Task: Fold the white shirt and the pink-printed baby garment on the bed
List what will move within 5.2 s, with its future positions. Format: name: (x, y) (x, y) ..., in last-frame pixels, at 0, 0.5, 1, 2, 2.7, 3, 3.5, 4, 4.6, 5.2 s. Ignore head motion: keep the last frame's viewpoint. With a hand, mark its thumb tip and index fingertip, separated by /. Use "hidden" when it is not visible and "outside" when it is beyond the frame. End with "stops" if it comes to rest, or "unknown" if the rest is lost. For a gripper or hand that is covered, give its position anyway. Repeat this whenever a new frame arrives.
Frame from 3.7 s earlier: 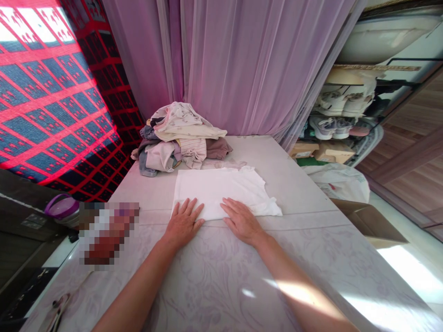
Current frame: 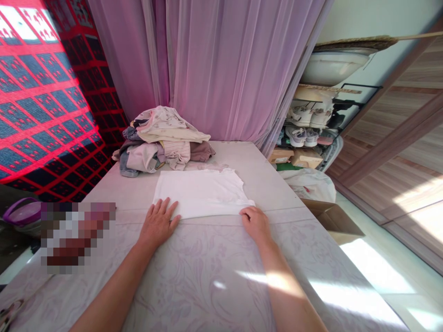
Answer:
right hand: (246, 215)/(239, 216) (249, 213)/(243, 211) (250, 211)/(252, 210) (252, 207)/(252, 212) (251, 210)/(253, 216) (256, 208)/(257, 204) (250, 208)/(247, 206) (252, 207)/(255, 203) (222, 221)/(217, 220) (233, 209)/(232, 202)

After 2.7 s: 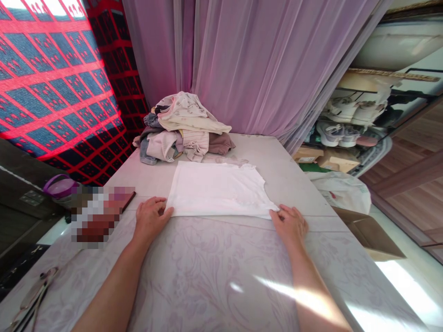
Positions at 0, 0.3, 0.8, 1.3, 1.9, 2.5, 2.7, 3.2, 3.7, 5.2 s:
white shirt: (219, 189) (219, 189) (219, 189) (218, 189) (217, 189) (216, 189) (216, 189) (217, 195) stops
left hand: (171, 208)/(163, 215) (174, 206)/(174, 197) (200, 225)/(200, 206) unknown
right hand: (271, 211)/(273, 218) (280, 210)/(280, 206) (274, 210)/(269, 207) (273, 208)/(277, 204) (240, 219)/(234, 217) (254, 208)/(252, 200) (255, 207)/(253, 198) (274, 232)/(263, 230) (259, 219)/(254, 216) (273, 228)/(268, 226)

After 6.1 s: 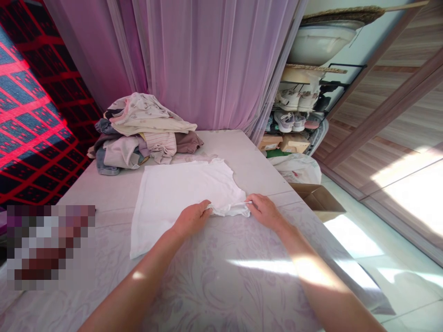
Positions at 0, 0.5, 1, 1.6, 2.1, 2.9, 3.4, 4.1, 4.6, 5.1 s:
white shirt: (188, 196) (187, 186) (186, 185) (187, 186) stops
left hand: (210, 209)/(211, 211) (204, 196)/(205, 200) (206, 195)/(204, 201) (196, 209)/(196, 200) (149, 245)/(149, 247) (145, 205)/(141, 195) (139, 209)/(138, 200) (171, 219)/(174, 206) (171, 229)/(177, 212) (169, 229)/(174, 212)
right hand: (248, 203)/(244, 204) (240, 186)/(239, 187) (242, 193)/(240, 193) (219, 199)/(219, 203) (215, 199)/(219, 203) (216, 197)/(219, 202) (219, 195)/(220, 198) (197, 209)/(193, 197) (205, 222)/(201, 206) (214, 217)/(211, 209)

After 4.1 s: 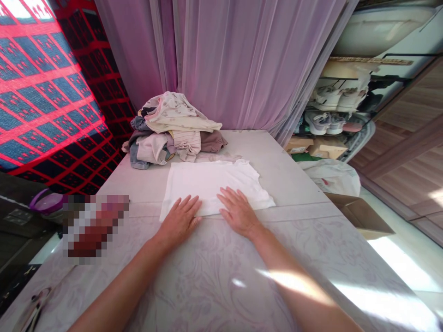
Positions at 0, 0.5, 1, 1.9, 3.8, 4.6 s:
white shirt: (213, 187) (212, 188) (212, 188) (208, 188) (212, 195) (211, 196)
left hand: (196, 217)/(199, 204) (195, 226)/(201, 210) (194, 226)/(198, 210) (191, 222)/(193, 207) (172, 164)/(172, 165) (171, 182)/(176, 182)
right hand: (223, 210)/(218, 197) (229, 224)/(225, 207) (240, 220)/(236, 212) (272, 208)/(266, 207) unknown

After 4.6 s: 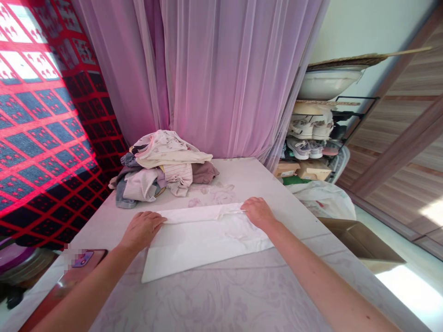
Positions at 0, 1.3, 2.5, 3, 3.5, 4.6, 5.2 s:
left hand: (161, 223)/(167, 221) (176, 223)/(177, 223) (184, 224)/(180, 211) (185, 225)/(181, 212) (180, 224)/(180, 213) (158, 248)/(152, 243) (157, 253)/(152, 255)
right hand: (247, 211)/(242, 212) (223, 216)/(222, 219) (253, 202)/(253, 202) (242, 210)/(242, 203) (222, 221)/(223, 208) (220, 241)/(217, 230) (157, 224)/(165, 221)

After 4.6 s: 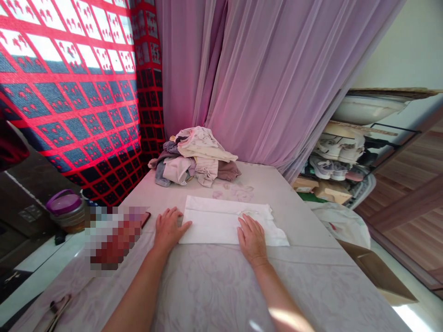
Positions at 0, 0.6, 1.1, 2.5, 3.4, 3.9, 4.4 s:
white shirt: (228, 221) (230, 222) (231, 221) (256, 221) (256, 221) (263, 220) (269, 222)
left hand: (188, 222)/(182, 217) (187, 225)/(182, 226) (185, 225)/(184, 227) (286, 233)/(285, 230) (230, 206)/(235, 201) (232, 217)/(240, 210) (257, 189)/(250, 190)
right hand: (241, 228)/(238, 219) (188, 203)/(193, 203) unknown

